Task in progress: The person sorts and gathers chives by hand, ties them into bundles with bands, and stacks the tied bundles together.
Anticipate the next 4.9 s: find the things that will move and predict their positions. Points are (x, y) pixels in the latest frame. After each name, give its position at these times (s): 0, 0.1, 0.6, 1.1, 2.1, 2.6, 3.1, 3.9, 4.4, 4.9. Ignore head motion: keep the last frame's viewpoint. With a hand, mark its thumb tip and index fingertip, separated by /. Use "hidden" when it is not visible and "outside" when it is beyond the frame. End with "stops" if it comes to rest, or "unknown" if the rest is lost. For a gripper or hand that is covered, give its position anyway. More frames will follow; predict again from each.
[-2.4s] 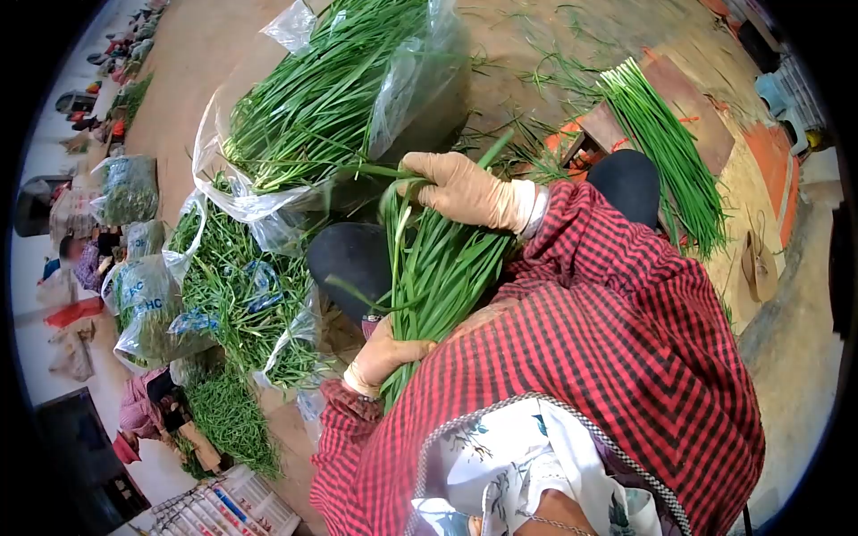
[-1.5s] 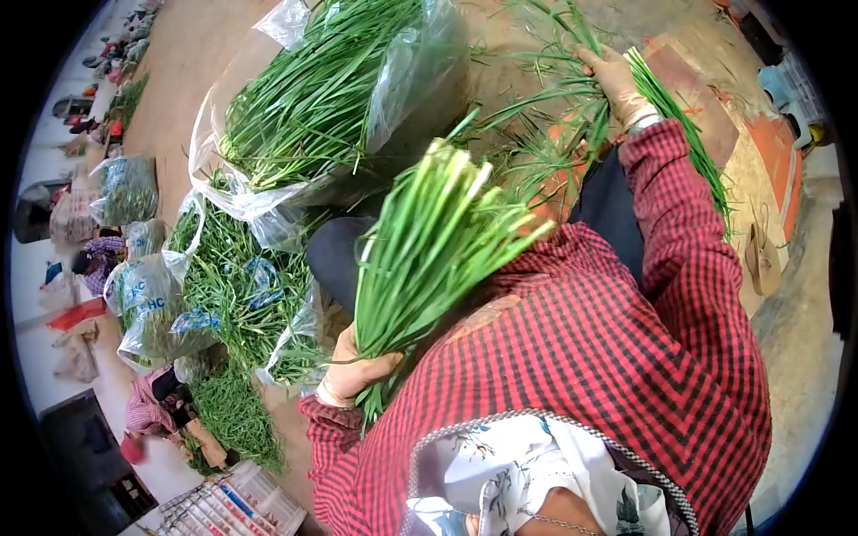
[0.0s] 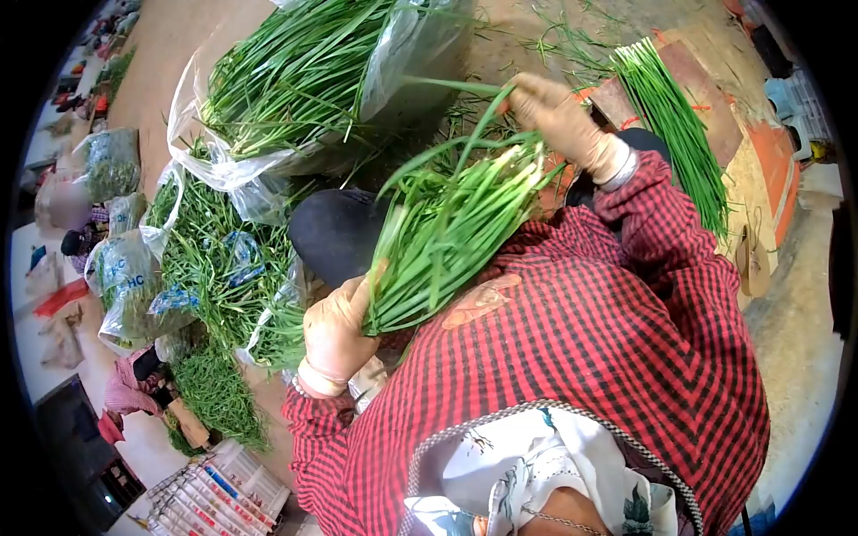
bunch of green chives: (442, 241) (442, 248) (457, 263) (462, 234) (458, 247) (431, 228) (427, 228) (428, 246) (438, 244) (437, 239)
left hand: (373, 323)/(380, 261) (365, 324)/(381, 268) (375, 324)/(400, 269) (381, 308)/(414, 253) (385, 325)/(394, 275) (367, 311)/(366, 265) (352, 314)/(362, 265) (348, 310)/(368, 269) (354, 315)/(377, 272) (354, 310)/(370, 276)
right hand: (508, 100)/(500, 105) (532, 85)/(529, 91) (444, 209)/(427, 193) (495, 108)/(481, 84) (539, 74)/(542, 69) (530, 130)/(524, 140) (533, 149)/(533, 144) (514, 237)/(512, 213) (538, 206)/(539, 192) (509, 199)/(499, 173)

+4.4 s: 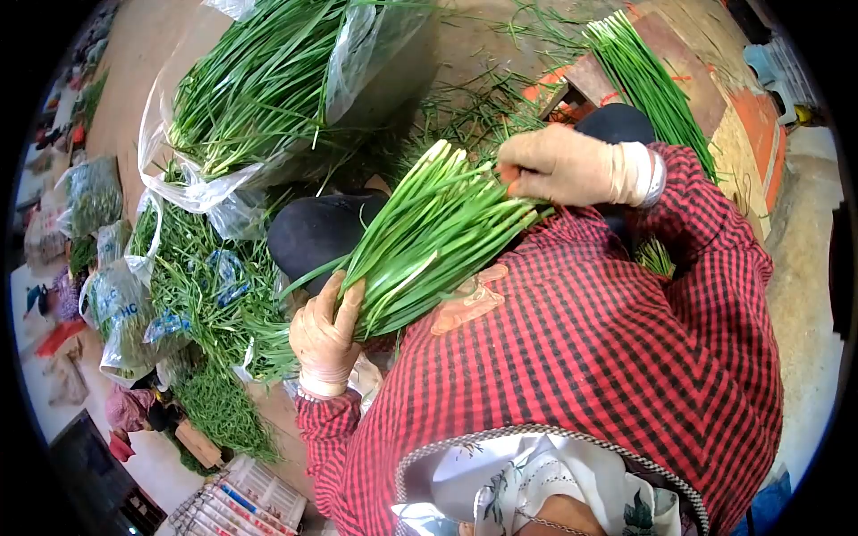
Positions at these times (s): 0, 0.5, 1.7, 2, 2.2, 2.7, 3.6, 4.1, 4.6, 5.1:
bunch of green chives: (418, 244) (416, 240) (406, 237) (398, 234) (396, 230) (401, 230) (400, 226) (397, 235) stops
left hand: (341, 325)/(357, 280) (340, 320)/(351, 286) (327, 323)/(338, 285) (330, 318)/(325, 280) (330, 314)/(325, 278) (334, 313)/(331, 282) (328, 312)/(330, 278) (325, 315)/(326, 284) (322, 319)/(332, 284) (331, 311)/(338, 280)
right hand: (517, 197)/(517, 181) (485, 192)/(472, 166) (516, 137)/(505, 117) (495, 167)/(494, 172) (501, 169)/(500, 173) (517, 120)/(514, 122) (492, 180)/(482, 172) (504, 153)/(502, 143) (462, 185)/(464, 174) (478, 197)/(460, 191)

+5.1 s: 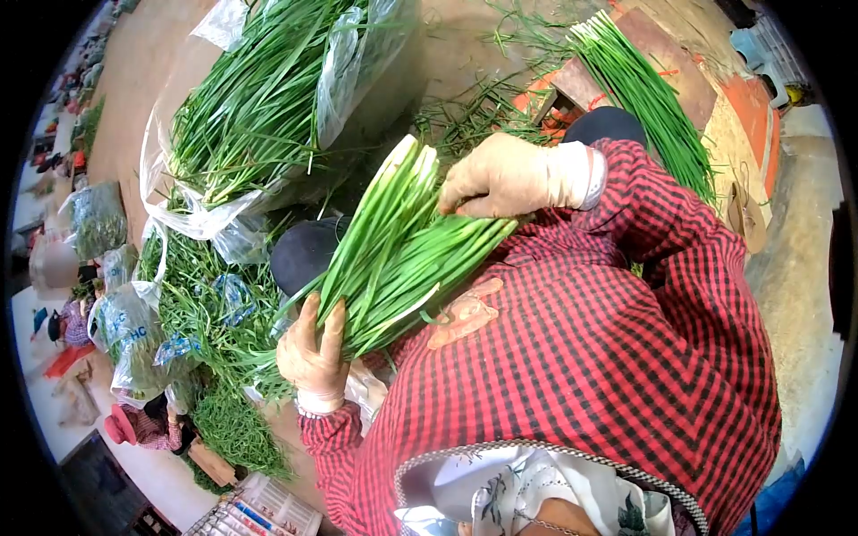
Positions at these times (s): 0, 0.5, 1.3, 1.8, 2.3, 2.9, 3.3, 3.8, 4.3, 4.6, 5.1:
bunch of green chives: (395, 255) (384, 245) (349, 214) (359, 209) (364, 208) (387, 215) (338, 193) (450, 34) (521, 50) (515, 56) (389, 148)
left hand: (332, 331)/(337, 302) (322, 322)/(321, 285) (360, 315)/(351, 292) (375, 304)/(360, 282) (383, 299)/(368, 276) (385, 314)/(372, 283) (366, 301)/(348, 274) (477, 170)/(408, 88) (331, 96)/(323, 89) (233, 96)/(216, 94) (340, 66)/(316, 28)
right hand: (466, 215)/(449, 209) (489, 192)/(475, 170) (512, 107)/(505, 97) (424, 139)/(433, 111) (424, 158)/(415, 117) (489, 61)/(481, 76) (508, 152)/(506, 107) (451, 65)/(413, 70) (531, 96)/(490, 66) (517, 115)/(482, 66) (428, 208)/(426, 102)

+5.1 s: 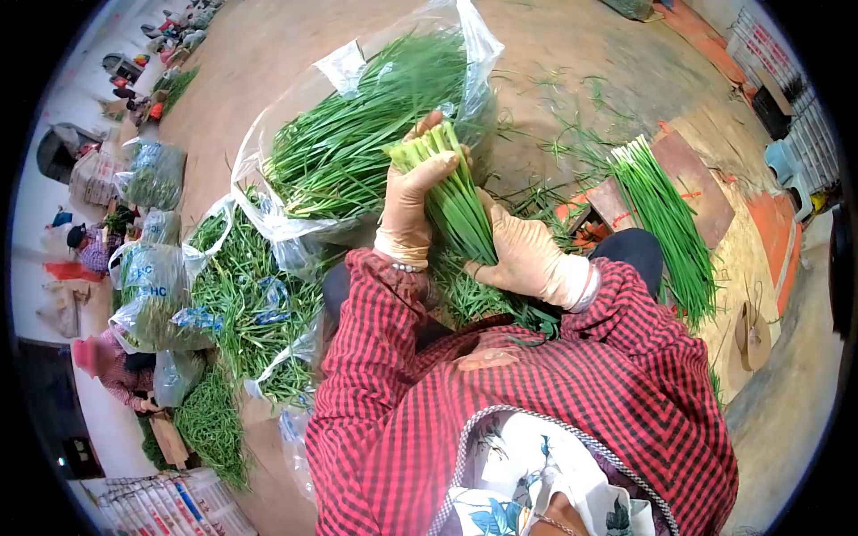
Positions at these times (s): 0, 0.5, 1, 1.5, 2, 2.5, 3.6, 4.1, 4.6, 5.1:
bunch of green chives: (465, 217) (514, 207) (657, 189) (776, 213) (652, 200) (669, 211) stops
bunch of green chives: hidden hidden hidden hidden hidden hidden (300, 103) (312, 87) outside (588, 267)
left hand: (446, 155)/(431, 117) (463, 70)/(470, 54) (469, 222)/(463, 218) (573, 197)/(564, 194) (627, 199)/(621, 185) (414, 115)/(421, 100) (257, 189)/(253, 181) (269, 132)/(283, 117) (327, 86)/(301, 63) (548, 202)/(568, 203)
right hand: (471, 272)/(489, 194) (493, 214)/(498, 135) (733, 148)/(719, 123) (773, 157)/(771, 150) (652, 158)/(659, 159) (555, 101)/(547, 87) (285, 116)/(283, 97) (294, 99)/(291, 81) (395, 50)/(389, 6) (571, 267)/(576, 222)

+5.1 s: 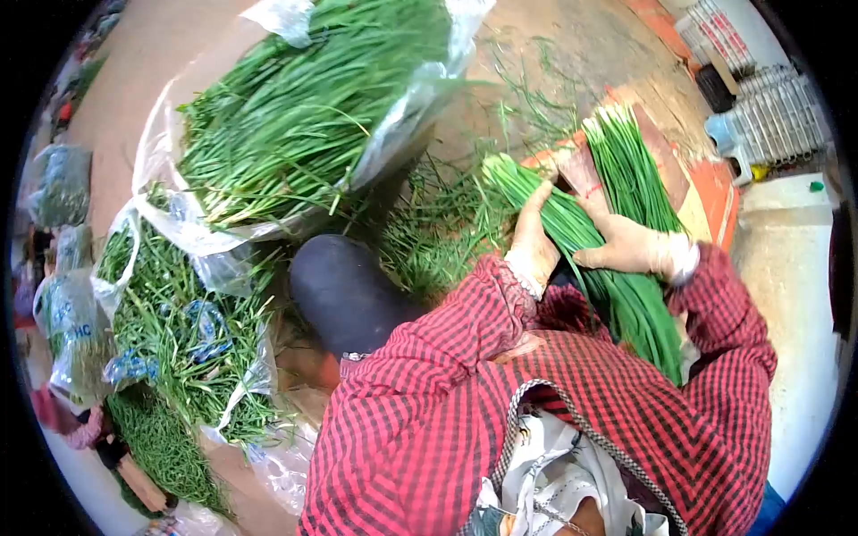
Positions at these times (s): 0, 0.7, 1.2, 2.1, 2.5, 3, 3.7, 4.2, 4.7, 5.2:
bunch of green chives: (590, 255) (522, 269) (516, 208) (428, 292) (457, 305) (446, 280) (421, 275) (450, 277) (457, 261) (470, 265)
left hand: (542, 182)/(561, 183) (511, 224)/(525, 231) (511, 273)/(517, 255) (423, 389)/(419, 345) (440, 386)/(441, 334) (431, 392)/(435, 341) (424, 381)/(420, 336) (447, 372)/(444, 330) (443, 361)/(435, 317) (447, 359)/(441, 307)
right hand: (579, 259)/(573, 205) (510, 238)/(519, 235) (557, 127)/(531, 128) (534, 192)/(535, 160) (453, 258)/(435, 239) (556, 129)/(546, 130) (518, 179)/(520, 176) (489, 198)/(494, 186) (533, 193)/(524, 153) (521, 180)/(529, 171)

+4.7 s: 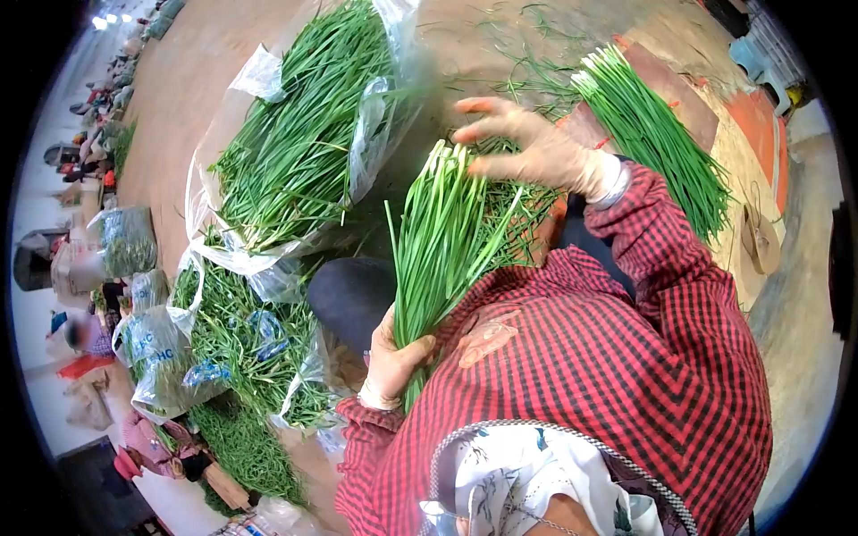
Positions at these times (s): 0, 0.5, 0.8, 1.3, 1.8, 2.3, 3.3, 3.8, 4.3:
bunch of green chives: (436, 248) (451, 249) (449, 248) (442, 257) (445, 279) (437, 283) (459, 293) (442, 283) (457, 308)
left hand: (431, 339)/(423, 300) (438, 337)/(429, 290) (412, 341)/(412, 290) (397, 345)/(400, 291) (390, 361)/(403, 305) (382, 365)/(396, 308) (398, 369)/(417, 322) (387, 358)/(401, 311) (423, 334)/(435, 296)
right hand: (477, 172)/(460, 137) (475, 161)/(482, 150) (504, 133)/(491, 107) (497, 175)/(479, 155) (555, 90)/(552, 73) (480, 242)/(482, 232) (458, 211)/(459, 212) (482, 139)/(491, 110) (359, 314)/(369, 313)

